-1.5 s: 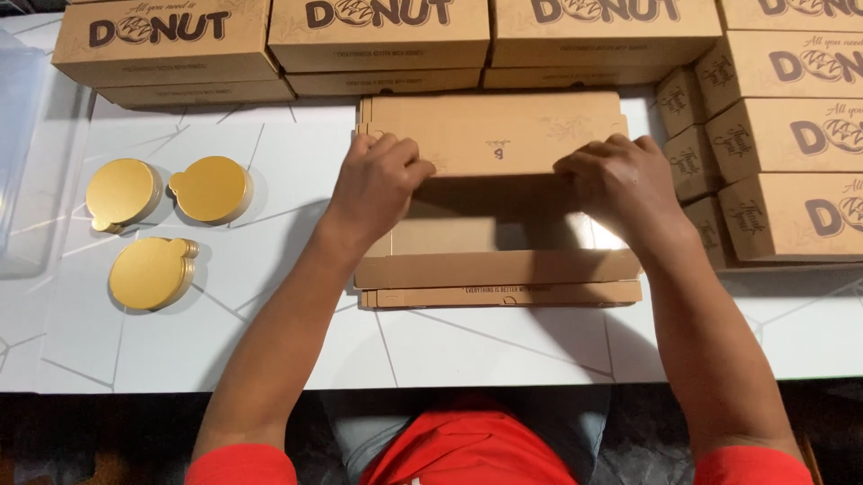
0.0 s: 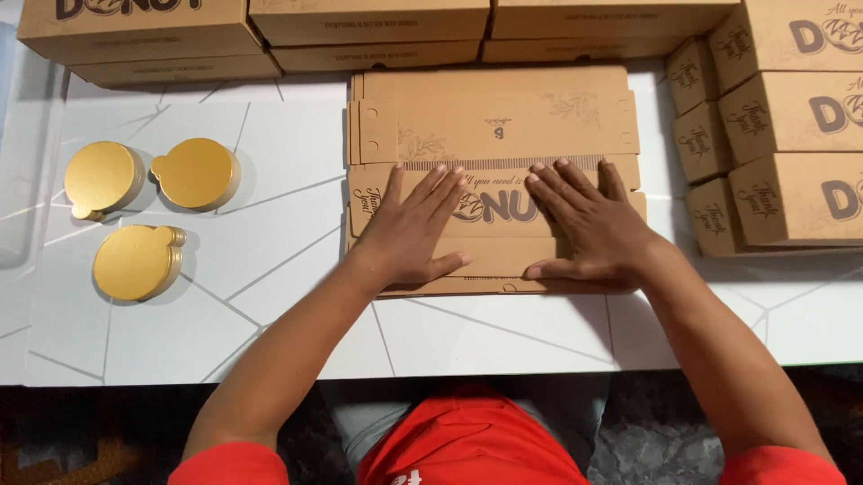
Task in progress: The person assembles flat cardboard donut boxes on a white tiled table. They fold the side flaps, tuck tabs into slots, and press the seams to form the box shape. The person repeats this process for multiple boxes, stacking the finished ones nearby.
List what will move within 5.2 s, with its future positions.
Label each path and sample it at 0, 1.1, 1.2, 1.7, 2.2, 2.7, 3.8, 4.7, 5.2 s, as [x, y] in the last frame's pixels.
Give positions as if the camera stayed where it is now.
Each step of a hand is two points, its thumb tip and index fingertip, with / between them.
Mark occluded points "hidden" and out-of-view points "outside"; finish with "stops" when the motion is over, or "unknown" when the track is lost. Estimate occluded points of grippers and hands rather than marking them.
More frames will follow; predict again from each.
brown cardboard donut box blank: [496, 220] [496, 220] [496, 220] [496, 218] [496, 219] [496, 220] [518, 215] [480, 215] [497, 217]
left hand: [469, 262]/[461, 186] [461, 270]/[444, 177] [435, 267]/[416, 171] [480, 272]/[464, 177] [483, 261]/[459, 177] [495, 273]/[484, 172] [550, 264]/[533, 175] [444, 255]/[420, 170] [450, 252]/[415, 166]
right hand: [523, 280]/[529, 181] [538, 278]/[544, 174] [571, 271]/[566, 170] [513, 279]/[515, 180] [507, 264]/[514, 174] [494, 277]/[492, 171] [555, 268]/[568, 169] [452, 274]/[458, 174] [562, 268]/[572, 167]

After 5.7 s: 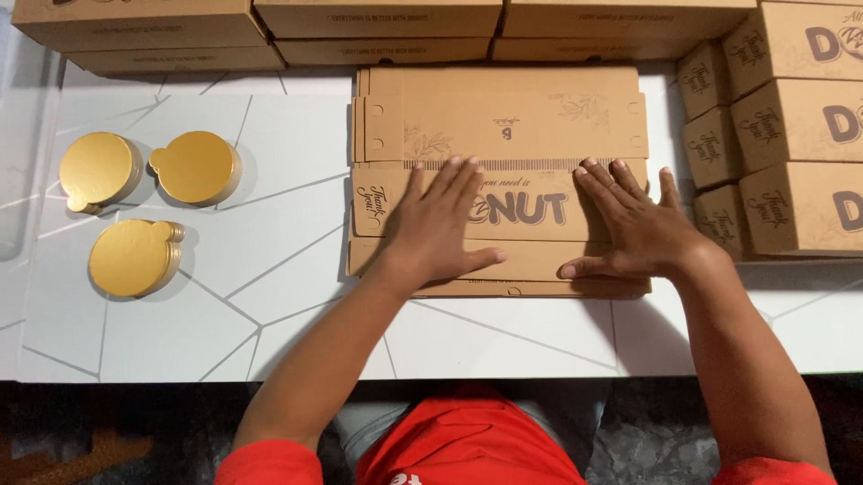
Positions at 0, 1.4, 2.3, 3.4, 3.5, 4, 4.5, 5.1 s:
brown cardboard donut box blank: [502, 220] [500, 222] [498, 221] [496, 195] [497, 193] [499, 193] [504, 209] [495, 206]
left hand: [507, 256]/[480, 169] [434, 290]/[419, 176] [425, 285]/[420, 217] [394, 252]/[372, 225] [400, 251]/[392, 227] [495, 245]/[501, 179] [515, 249]/[520, 189] [574, 239]/[548, 180]
right hand: [565, 275]/[578, 171] [552, 292]/[564, 185] [563, 299]/[557, 218] [595, 260]/[641, 234] [594, 258]/[643, 236] [596, 249]/[644, 237] [609, 256]/[607, 246] [580, 274]/[583, 234]

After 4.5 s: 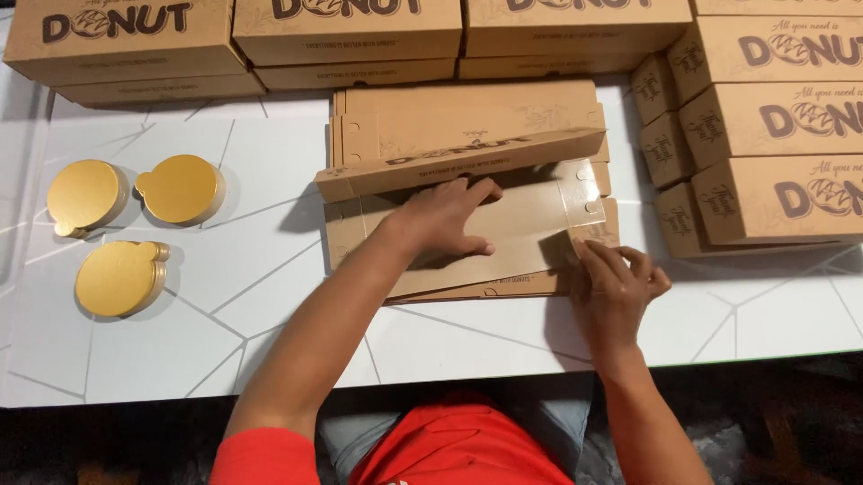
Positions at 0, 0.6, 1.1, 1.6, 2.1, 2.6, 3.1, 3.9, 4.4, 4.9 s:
left hand: [491, 253]/[493, 196] [543, 239]/[518, 187] [539, 237]/[522, 184] [539, 238]/[525, 186] [539, 237]/[527, 184] [537, 235]/[538, 180] [529, 232]/[534, 190] [509, 206]/[524, 194] [516, 205]/[531, 183] [515, 200]/[524, 195]
right hand: [580, 255]/[577, 246] [552, 273]/[554, 236] [567, 285]/[560, 250] [564, 273]/[556, 248] [560, 273]/[558, 249] [580, 256]/[597, 210] [555, 240]/[550, 204] [554, 243]/[553, 208] [553, 222]/[554, 195] [564, 214]/[554, 193]

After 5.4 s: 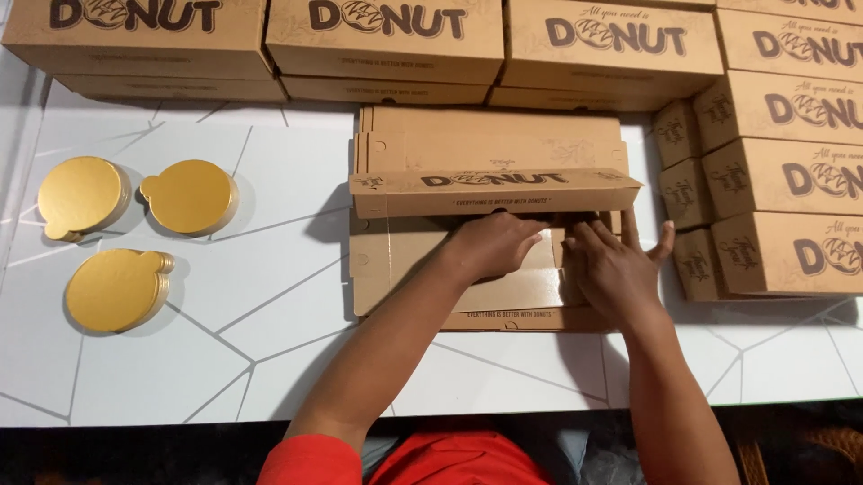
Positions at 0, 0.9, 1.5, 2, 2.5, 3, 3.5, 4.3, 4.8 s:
brown cardboard donut box blank: [485, 242] [487, 236] [482, 241] [483, 242] [479, 243] [478, 242] [478, 243] [477, 278] [480, 272]
left hand: [543, 232]/[544, 227] [543, 189]/[558, 172] [556, 240]/[546, 176] [554, 243]/[559, 199] [552, 242]/[555, 201] [552, 241]/[551, 202] [552, 240]/[552, 202] [543, 231]/[550, 208] [562, 246]/[547, 173]
right hand: [575, 241]/[573, 228] [567, 273]/[569, 247] [565, 268]/[576, 229] [560, 254]/[566, 217] [564, 253]/[566, 220] [564, 241]/[568, 209] [562, 243]/[566, 210] [564, 283]/[567, 250] [564, 262]/[573, 223]

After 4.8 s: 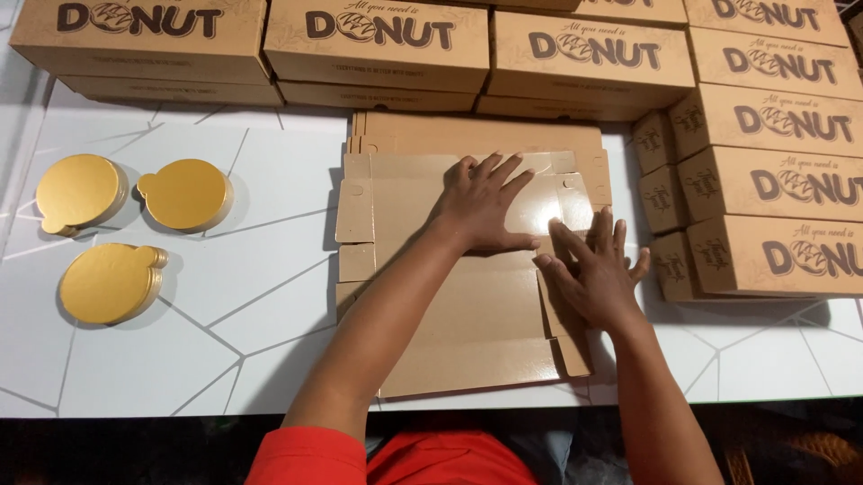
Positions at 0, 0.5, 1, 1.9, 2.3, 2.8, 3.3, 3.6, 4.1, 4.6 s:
left hand: [542, 244]/[529, 176] [526, 219]/[538, 163] [520, 211]/[525, 193] [518, 210]/[523, 190] [519, 210]/[524, 191] [519, 211]/[523, 191] [519, 210]/[524, 191] [518, 210]/[522, 191] [519, 211]/[522, 191] [520, 210]/[522, 184]
right hand: [544, 260]/[553, 224] [531, 257]/[573, 199] [542, 209]/[545, 183] [542, 222]/[547, 192] [544, 241]/[549, 209] [541, 242]/[547, 209] [539, 239]/[546, 207] [536, 207]/[541, 180] [538, 215]/[549, 184] [533, 204]/[544, 166]

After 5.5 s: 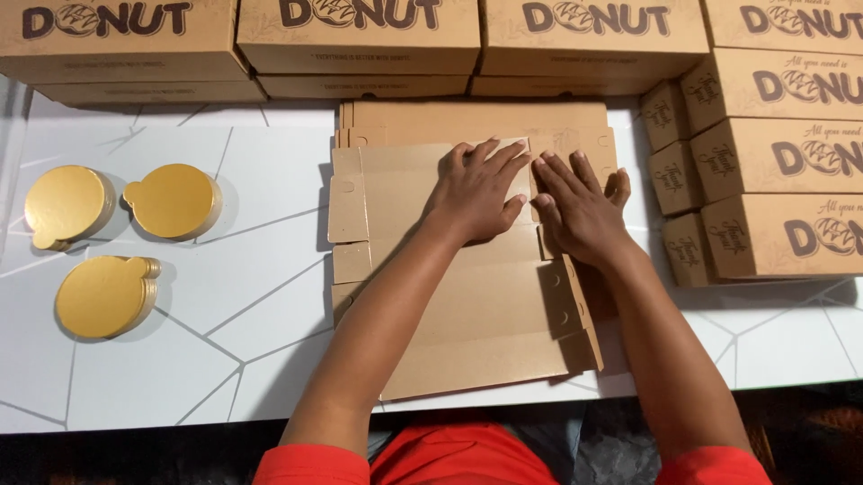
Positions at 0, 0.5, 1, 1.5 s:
right hand: [539, 196]/[538, 164] [540, 198]/[536, 167] [534, 195]/[532, 160] [535, 178]/[535, 145]

